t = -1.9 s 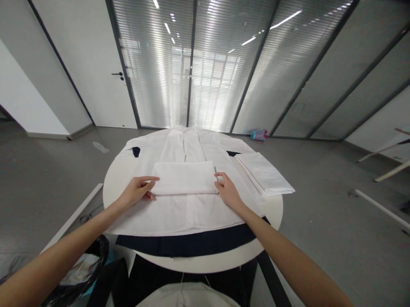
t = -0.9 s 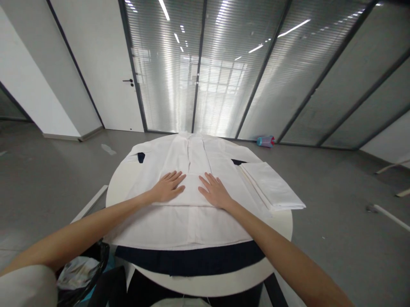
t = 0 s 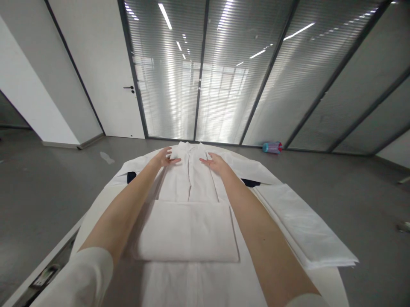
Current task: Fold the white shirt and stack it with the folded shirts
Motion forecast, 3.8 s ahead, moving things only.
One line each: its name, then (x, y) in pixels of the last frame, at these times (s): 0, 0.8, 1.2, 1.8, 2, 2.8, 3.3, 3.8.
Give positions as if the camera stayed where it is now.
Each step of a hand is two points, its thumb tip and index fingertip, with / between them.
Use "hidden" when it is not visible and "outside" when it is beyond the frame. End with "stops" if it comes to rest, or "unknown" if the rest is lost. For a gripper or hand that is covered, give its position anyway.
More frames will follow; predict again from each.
left hand: (172, 149)/(172, 151) (171, 156)/(171, 154) (158, 174)/(164, 176) (171, 167)/(184, 176) (172, 166)/(189, 185) (170, 196)/(173, 188) (170, 199)/(174, 190) (170, 202)/(174, 189)
right hand: (203, 152)/(205, 151) (206, 169)/(210, 165) (217, 177)/(213, 177) (209, 177)/(206, 181) (206, 183)/(204, 182) (203, 195)/(205, 183) (205, 205)/(209, 176) (203, 201)/(210, 189)

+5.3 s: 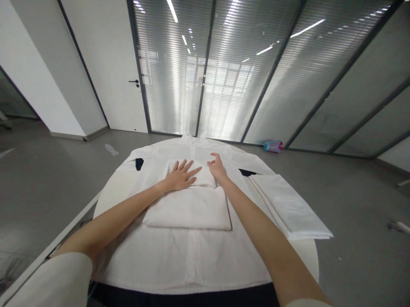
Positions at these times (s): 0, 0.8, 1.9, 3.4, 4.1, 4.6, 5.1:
white shirt: (190, 194) (189, 192) (190, 192) (189, 193) (189, 193) (190, 188) (188, 172)
left hand: (195, 179)/(200, 168) (190, 178)/(182, 163) (174, 202)/(183, 192) (151, 206)/(160, 200) (155, 213)/(170, 192) (159, 201)/(167, 192) (168, 167)/(168, 174)
right hand: (209, 162)/(209, 155) (197, 180)/(200, 168) (213, 189)/(212, 189) (223, 220)/(218, 209) (220, 201)/(209, 190) (216, 199)/(209, 191) (214, 170)/(212, 175)

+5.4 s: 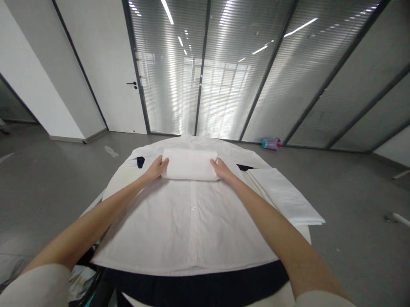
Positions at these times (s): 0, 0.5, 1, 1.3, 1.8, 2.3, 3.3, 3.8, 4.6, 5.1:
left hand: (171, 159)/(169, 163) (183, 157)/(186, 151) (188, 159)/(184, 158) (184, 156)/(178, 157) (185, 182)/(183, 180) (192, 174)/(193, 163) (177, 165)/(172, 158) (175, 164)/(175, 160) (189, 165)/(192, 160) (188, 168)/(189, 160)
right hand: (210, 161)/(212, 163) (195, 159)/(196, 151) (196, 158)/(198, 159) (201, 158)/(202, 158) (210, 182)/(214, 183) (194, 167)/(196, 159) (210, 162)/(214, 158) (210, 161)/(214, 158) (190, 165)/(192, 159) (197, 165)/(201, 159)

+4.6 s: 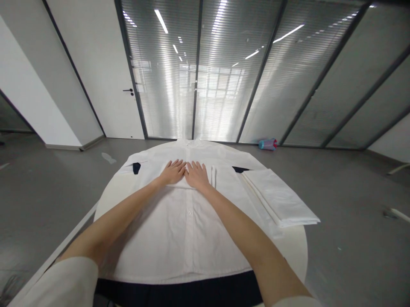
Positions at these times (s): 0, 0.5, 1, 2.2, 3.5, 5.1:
white shirt: (186, 177) (187, 177) (189, 175) (279, 189) stops
white shirt: (189, 211) (189, 211) (189, 211) (189, 211) (189, 211) (187, 196)
left hand: (184, 169)/(187, 164) (183, 172)/(184, 164) (166, 181)/(167, 173) unknown
right hand: (185, 170)/(187, 163) (192, 169)/(196, 163) (204, 168)/(206, 163) (308, 203)/(310, 203) (213, 165)/(216, 158) (219, 157)/(226, 156)

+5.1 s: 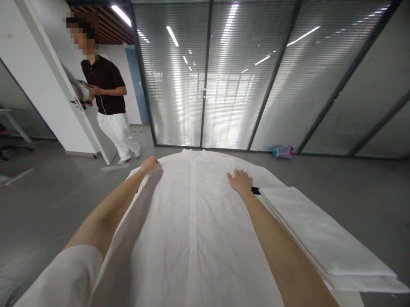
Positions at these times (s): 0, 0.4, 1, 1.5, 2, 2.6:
right hand: (230, 173)/(238, 171) (229, 174)/(237, 172) (230, 174)/(237, 172) (224, 174)/(228, 169) (216, 181)/(220, 178) (247, 244)/(247, 238)

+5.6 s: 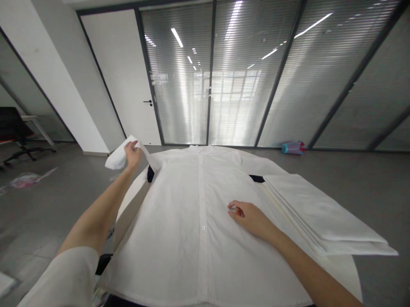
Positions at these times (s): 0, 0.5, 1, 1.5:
left hand: (144, 145)/(145, 139) (188, 181)/(198, 176) (166, 175)/(169, 170) (162, 171)/(164, 170)
right hand: (231, 212)/(228, 211) (236, 202)/(234, 202) (193, 163)/(195, 163) (208, 150)/(205, 151)

